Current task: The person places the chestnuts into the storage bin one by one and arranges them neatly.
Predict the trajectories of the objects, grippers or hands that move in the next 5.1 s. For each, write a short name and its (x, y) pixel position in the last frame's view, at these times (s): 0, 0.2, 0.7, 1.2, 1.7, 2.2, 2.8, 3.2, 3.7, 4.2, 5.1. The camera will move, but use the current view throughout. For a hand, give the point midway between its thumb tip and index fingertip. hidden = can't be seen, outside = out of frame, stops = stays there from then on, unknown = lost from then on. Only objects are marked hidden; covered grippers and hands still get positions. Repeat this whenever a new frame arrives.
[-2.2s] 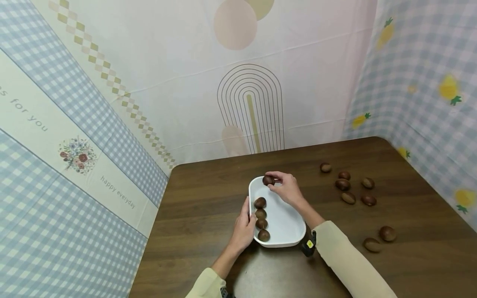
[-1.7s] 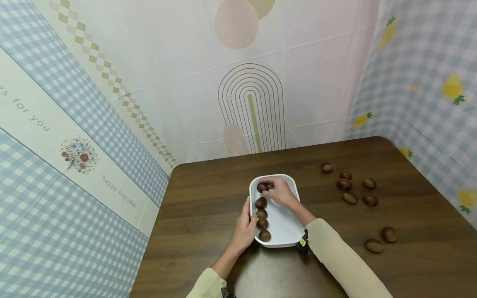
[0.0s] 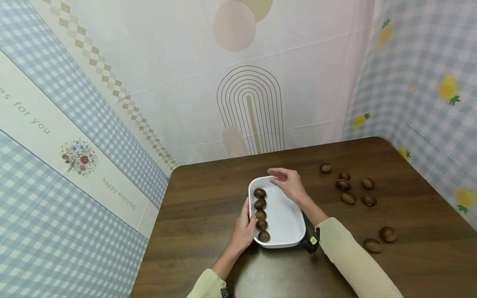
brown chestnut: (373, 246) (373, 246) (373, 246) (373, 246) (373, 246) (372, 243) (349, 220) (331, 200) (293, 199) (276, 216) (276, 237)
right hand: (271, 175) (282, 169) (329, 164) (366, 194) (368, 229) (369, 238) (347, 218) (329, 198) (292, 198) (275, 216) (272, 233)

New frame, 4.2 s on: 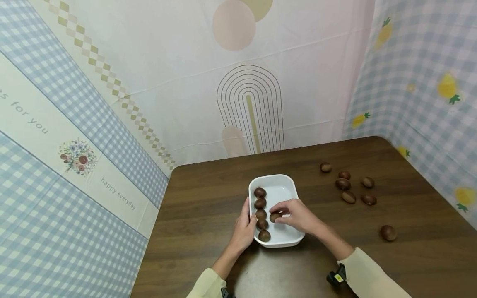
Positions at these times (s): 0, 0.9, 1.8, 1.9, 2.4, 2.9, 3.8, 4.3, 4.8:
brown chestnut: (276, 217) (276, 237) stops
brown chestnut: (388, 233) (388, 233) (388, 233) (388, 233) (388, 233) (384, 228) (355, 200) (326, 191) (297, 194)
right hand: (274, 217) (272, 234) (355, 189) (368, 195) (385, 226) (380, 227) (352, 199) (324, 191) (296, 193)

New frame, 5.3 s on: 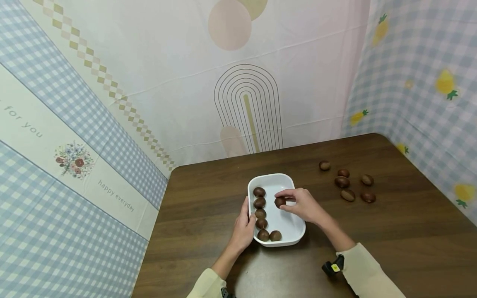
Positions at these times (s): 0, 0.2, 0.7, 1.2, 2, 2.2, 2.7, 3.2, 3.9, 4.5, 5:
brown chestnut: (280, 202) (276, 205) (272, 217) (271, 222) (272, 226) stops
right hand: (279, 202) (275, 205) (269, 217) (269, 223) (269, 225) (268, 222) (274, 200) (310, 178) (347, 189) (348, 195) (343, 194)

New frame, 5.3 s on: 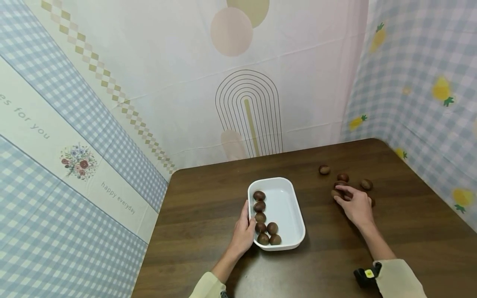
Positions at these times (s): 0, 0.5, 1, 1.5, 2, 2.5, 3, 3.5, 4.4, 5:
brown chestnut: (337, 194) (319, 185) (297, 183) (282, 189) (274, 197) (270, 202) (272, 211) (271, 214) stops
right hand: (336, 191) (320, 183) (298, 182) (283, 187) (274, 195) (270, 201) (272, 209) (270, 211) (278, 189) (324, 179)

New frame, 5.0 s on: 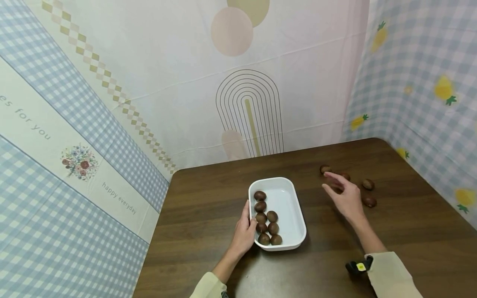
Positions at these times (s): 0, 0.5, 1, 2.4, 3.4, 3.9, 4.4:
brown chestnut: (369, 201) (369, 201) (369, 200) (348, 196) (285, 188) (271, 194) (272, 202)
right hand: (325, 179) (361, 187) (367, 197) (346, 195) (285, 187) (271, 192) (272, 200)

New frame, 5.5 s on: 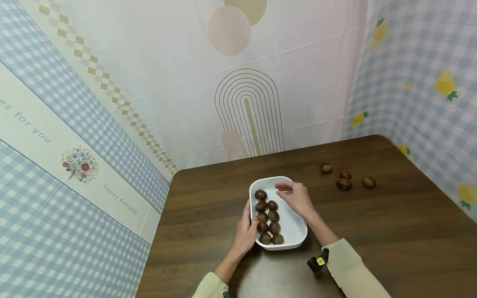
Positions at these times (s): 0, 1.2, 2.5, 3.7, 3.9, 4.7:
brown chestnut: (344, 184) (344, 184) (343, 183) (340, 183) (338, 182) (313, 176)
right hand: (278, 188) (338, 174) (344, 181) (341, 182) (339, 180) (314, 174)

